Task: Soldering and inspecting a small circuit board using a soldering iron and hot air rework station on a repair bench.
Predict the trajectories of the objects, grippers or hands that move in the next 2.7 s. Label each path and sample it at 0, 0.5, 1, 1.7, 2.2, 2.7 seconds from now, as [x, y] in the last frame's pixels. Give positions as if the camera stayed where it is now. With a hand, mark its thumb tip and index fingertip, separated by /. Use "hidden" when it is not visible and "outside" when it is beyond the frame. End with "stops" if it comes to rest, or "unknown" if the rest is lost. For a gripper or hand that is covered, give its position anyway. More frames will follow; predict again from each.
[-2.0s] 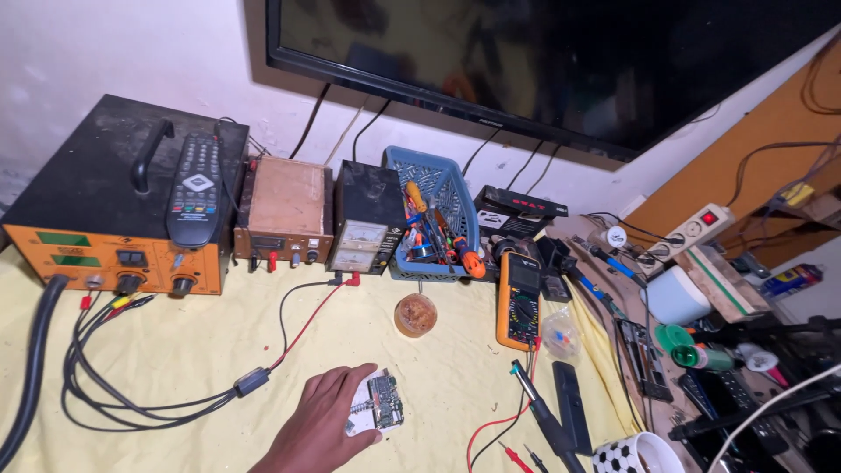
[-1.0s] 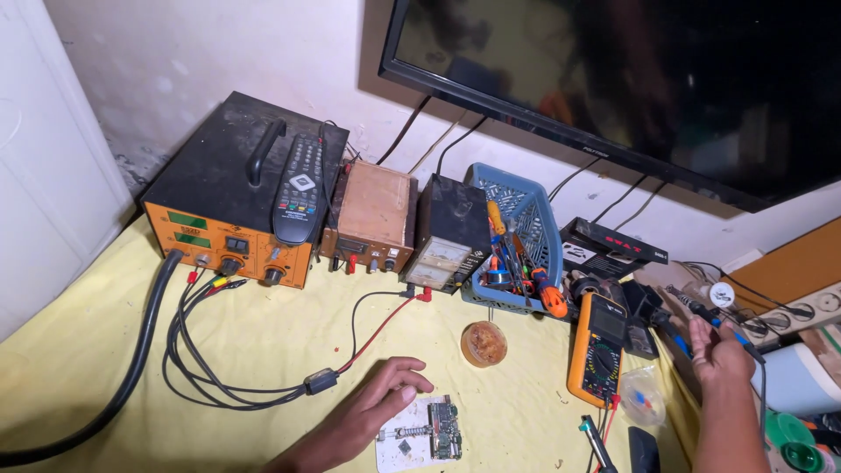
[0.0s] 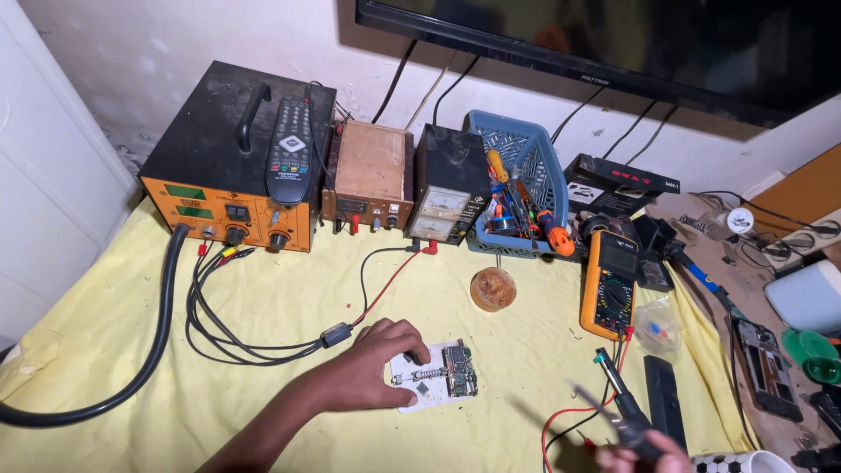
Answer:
blue-handled soldering iron: [633, 434] [515, 452] [516, 443] [516, 431] [500, 442] [481, 422]
left hand: [411, 400]/[426, 370] [416, 388]/[427, 363] [416, 386]/[428, 361] [443, 390]/[435, 401] [498, 425]/[510, 451] [475, 416]/[492, 442]
right hand: [680, 463]/[661, 434] [523, 464]/[516, 453] unknown

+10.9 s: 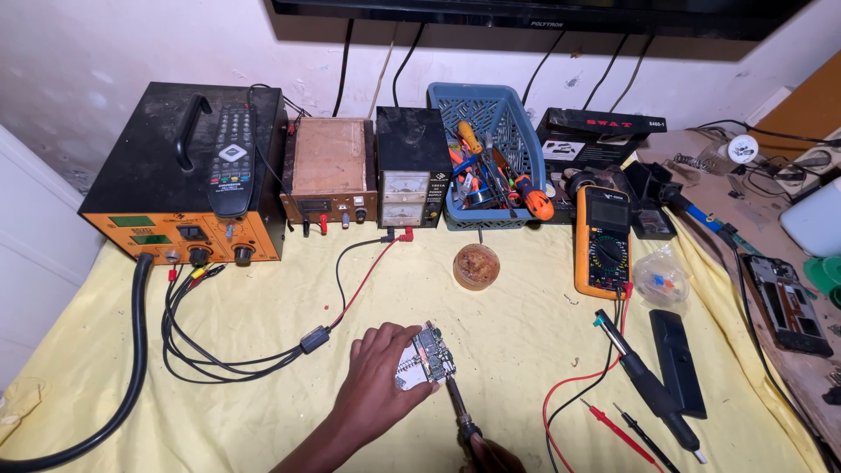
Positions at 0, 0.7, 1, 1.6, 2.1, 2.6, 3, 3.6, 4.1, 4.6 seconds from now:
blue-handled soldering iron: [468, 427] hidden hidden outside [793, 182] [764, 173] [738, 171] [729, 174] [710, 180] [710, 180]
circuit board in white holder: [426, 359] [424, 357] [424, 354] [427, 362] [426, 359] [429, 337] [425, 330] [413, 356] [375, 360] [375, 360]
left hand: [435, 383]/[422, 332] [435, 383]/[421, 330] [434, 383]/[421, 330] [435, 385]/[421, 327] [452, 390]/[425, 327] [436, 355]/[426, 330] [438, 348]/[427, 329] [448, 380]/[430, 324] [384, 324]/[395, 316] [380, 324]/[395, 319]

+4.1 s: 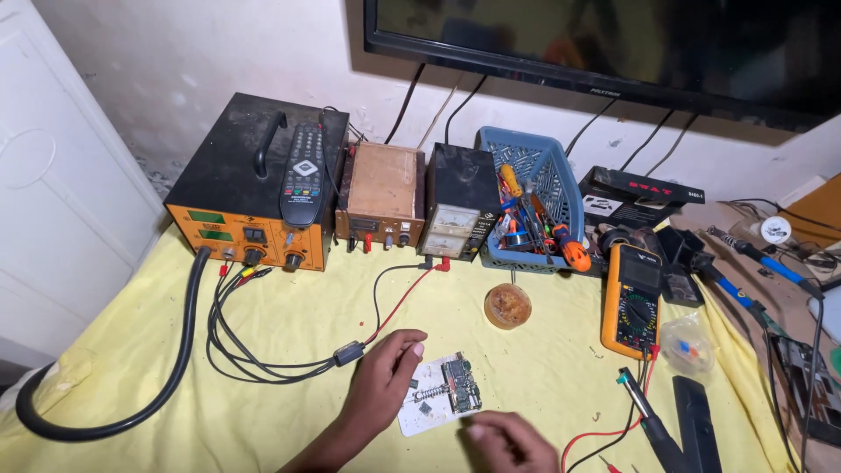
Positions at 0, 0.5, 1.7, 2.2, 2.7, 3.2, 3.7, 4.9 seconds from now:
small square chip: [424, 407] [424, 408] [454, 394] [454, 397] [454, 399] [454, 409] [456, 404] [451, 389]
left hand: [417, 348]/[426, 342] [414, 348]/[427, 345] [449, 400]/[448, 385] [445, 393]/[443, 384] [449, 401]/[449, 389] [447, 402]/[449, 390] [449, 411]/[465, 394] [444, 397]/[454, 380]
right hand: [480, 424]/[477, 417] [428, 419]/[428, 411] [461, 395]/[451, 397] [510, 396]/[497, 417] [461, 412]/[454, 404] [462, 412]/[456, 408] [466, 404]/[456, 407] [460, 394]/[450, 385]

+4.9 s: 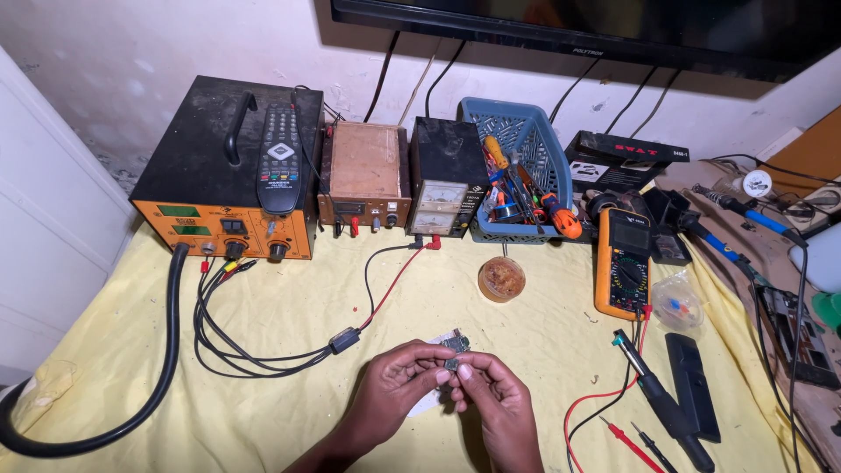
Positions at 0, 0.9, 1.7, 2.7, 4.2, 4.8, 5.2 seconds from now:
small square chip: [452, 364] [454, 365] [453, 369] [440, 350] [461, 382] [466, 368] [462, 367]
left hand: [446, 373]/[455, 355] [447, 373]/[458, 359] [447, 373]/[459, 362] [438, 357]/[442, 345] [456, 386]/[467, 370] [441, 382]/[454, 357] [436, 380]/[453, 354]
right hand: [462, 369]/[451, 361] [460, 370]/[454, 373] [460, 371]/[459, 375] [519, 365]/[516, 358] [466, 380]/[464, 376] [471, 372]/[465, 365] [470, 369]/[462, 371]

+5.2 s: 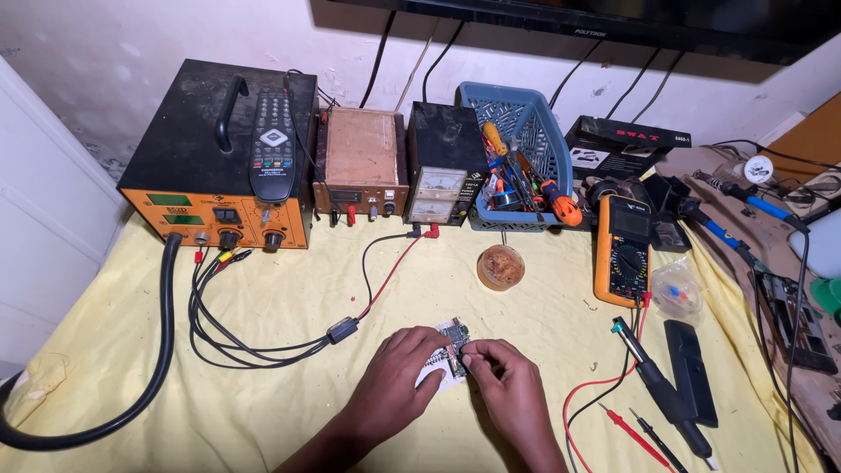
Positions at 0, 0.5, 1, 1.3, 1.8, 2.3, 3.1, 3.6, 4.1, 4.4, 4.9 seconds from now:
left hand: [435, 370]/[451, 344] [434, 370]/[451, 344] [435, 370]/[451, 345] [436, 367]/[450, 345] [434, 365]/[449, 345] [434, 365]/[449, 344] [434, 366]/[449, 346] [435, 367]/[449, 345] [405, 341]/[413, 343] [410, 353]/[413, 355] [413, 342]/[412, 348]
right hand: [469, 358]/[461, 360] [467, 358]/[459, 355] [474, 360]/[465, 355] [472, 372]/[463, 355] [470, 370]/[463, 358] [465, 361]/[460, 359] [470, 361]/[463, 361] [466, 361]/[462, 363] [497, 362]/[489, 355] stops

